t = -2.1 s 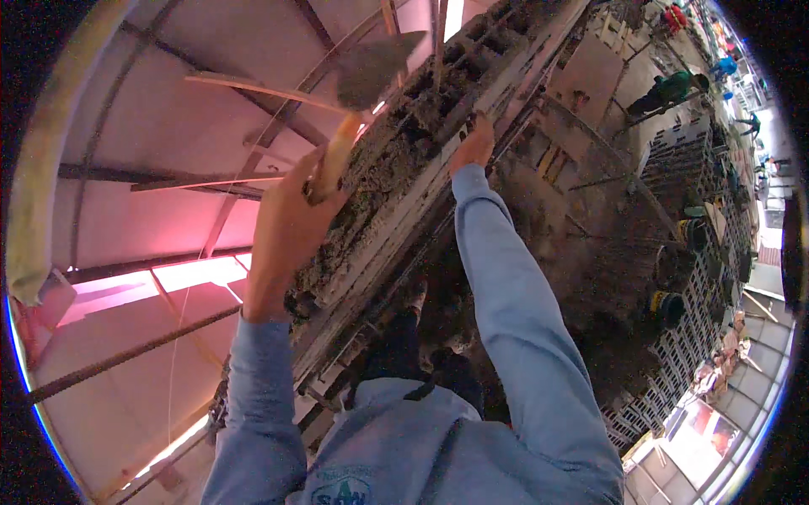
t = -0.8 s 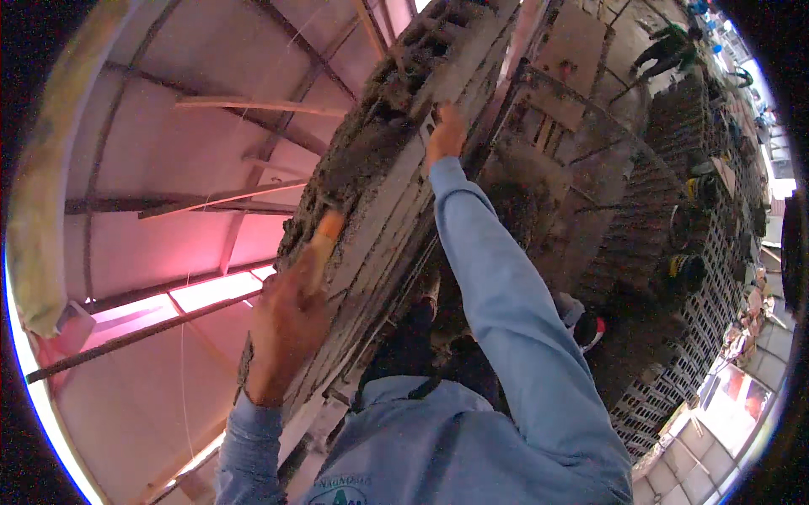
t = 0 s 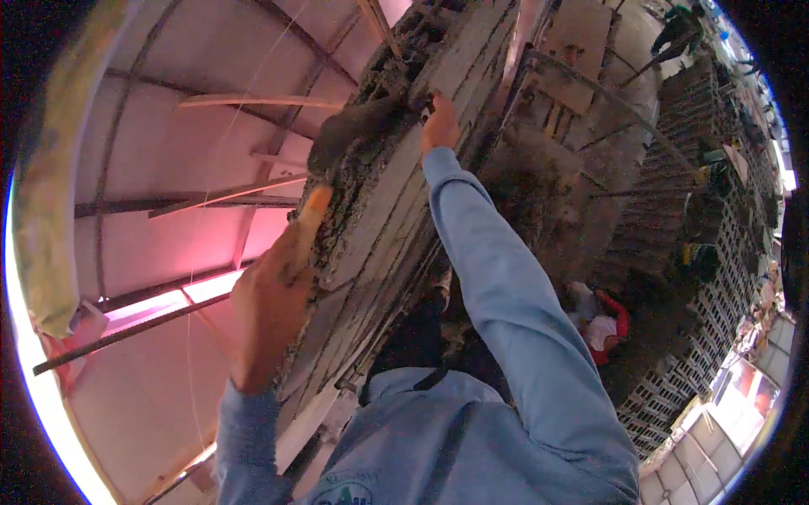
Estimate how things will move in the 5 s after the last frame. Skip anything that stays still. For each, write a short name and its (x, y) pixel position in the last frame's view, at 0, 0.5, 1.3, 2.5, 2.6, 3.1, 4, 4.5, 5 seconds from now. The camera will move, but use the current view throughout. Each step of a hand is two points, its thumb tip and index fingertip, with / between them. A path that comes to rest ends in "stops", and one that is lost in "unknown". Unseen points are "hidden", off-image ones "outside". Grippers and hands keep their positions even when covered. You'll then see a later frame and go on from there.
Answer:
trowel with orange wooden handle: (327, 174) (317, 211) (294, 141) (290, 193) (287, 236) (275, 173) (322, 67) (314, 191) (328, 189)
left hand: (304, 270)/(289, 227) (290, 302)/(286, 264) (270, 261)/(255, 219) (286, 291)/(268, 256) (279, 316)/(263, 280) (202, 234)/(224, 179) (209, 91)/(242, 51) (269, 283)/(263, 238) (301, 276)/(288, 240)
right hand: (438, 98)/(435, 92) (430, 102)/(431, 92) (431, 101)/(433, 90) (429, 104)/(427, 103) (432, 103)/(432, 99) (428, 100)/(425, 94) (412, 102)/(410, 97) (422, 105)/(423, 99) (430, 113)/(426, 102)

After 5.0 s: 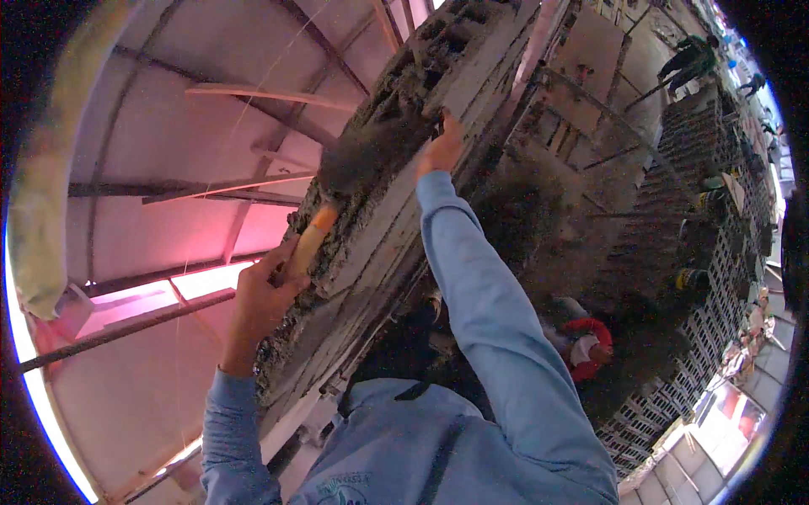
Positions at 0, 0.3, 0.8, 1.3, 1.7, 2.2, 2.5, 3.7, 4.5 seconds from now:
trowel with orange wooden handle: (336, 192) (327, 201) (318, 148) (310, 188) (322, 169) (307, 137) (324, 136) (448, 327) (470, 283)
small wooden hand float: (435, 125) (437, 125) (440, 119) (441, 122) (443, 126) (431, 120) (428, 120) (473, 341) (482, 328)
left hand: (301, 282)/(290, 243) (305, 299)/(289, 258) (290, 255)/(278, 211) (310, 279)/(292, 243) (305, 260)/(291, 221) (273, 235)/(277, 185) (286, 220)/(290, 182) (436, 343)/(427, 344) (461, 291)/(445, 294)
right hand: (445, 122)/(441, 110) (447, 122)/(444, 110) (444, 121)/(447, 112) (447, 115)/(444, 108) (447, 114)/(446, 110) (441, 124)/(442, 112) (439, 123)/(440, 112) (489, 343)/(485, 338) (501, 337)/(493, 330)

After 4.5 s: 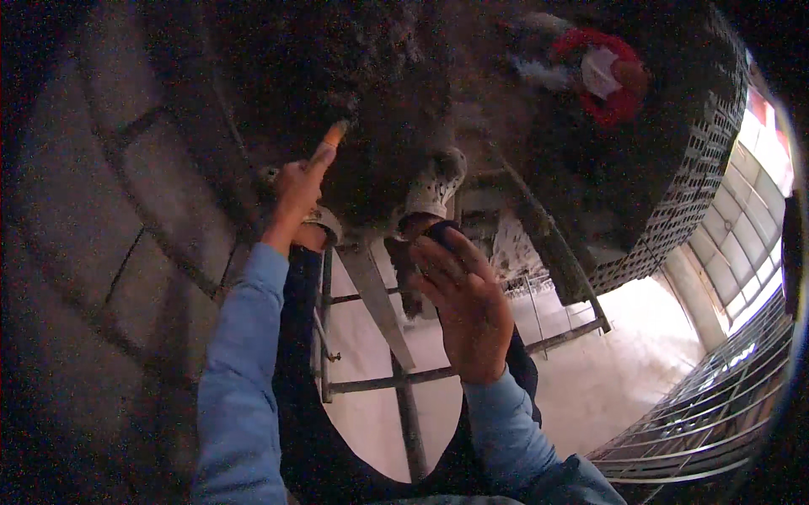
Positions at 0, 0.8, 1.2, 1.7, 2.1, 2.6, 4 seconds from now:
trowel with orange wooden handle: (339, 124) (316, 210) (344, 114) (312, 143) (299, 103) (289, 58) hidden
small wooden hand float: (407, 271) (390, 240) (405, 224) (438, 256) (399, 207) (387, 191) hidden
left hand: (331, 158)/(318, 182) (331, 250)/(328, 249) (347, 147)/(381, 167) (340, 170)/(344, 183) (337, 152)/(301, 160) (303, 87)/(340, 114) unknown
right hand: (478, 271)/(448, 231) (425, 219)/(380, 219) (452, 191)/(404, 200) (472, 189)/(402, 186) (464, 158)/(401, 162) (484, 121)/(401, 131) unknown

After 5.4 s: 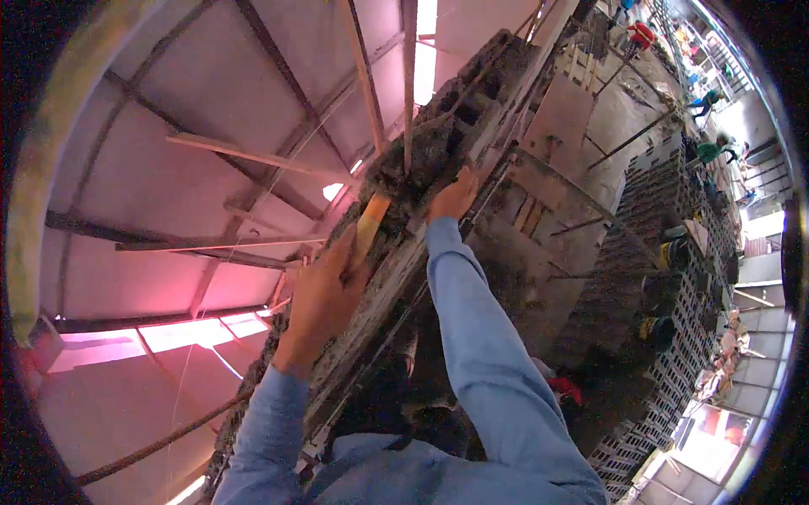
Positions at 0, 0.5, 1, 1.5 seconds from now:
trowel with orange wooden handle: (386, 189) (355, 207) (344, 193) (376, 175)
small wooden hand float: (442, 184) (441, 178) (446, 186) (480, 256)
left hand: (360, 273)/(345, 230) (345, 285)/(332, 251) (335, 280)/(320, 240) (337, 229)/(332, 199)
right hand: (457, 168)/(461, 159) (452, 166)/(454, 155) (458, 172)/(459, 163) (497, 257)/(498, 246)

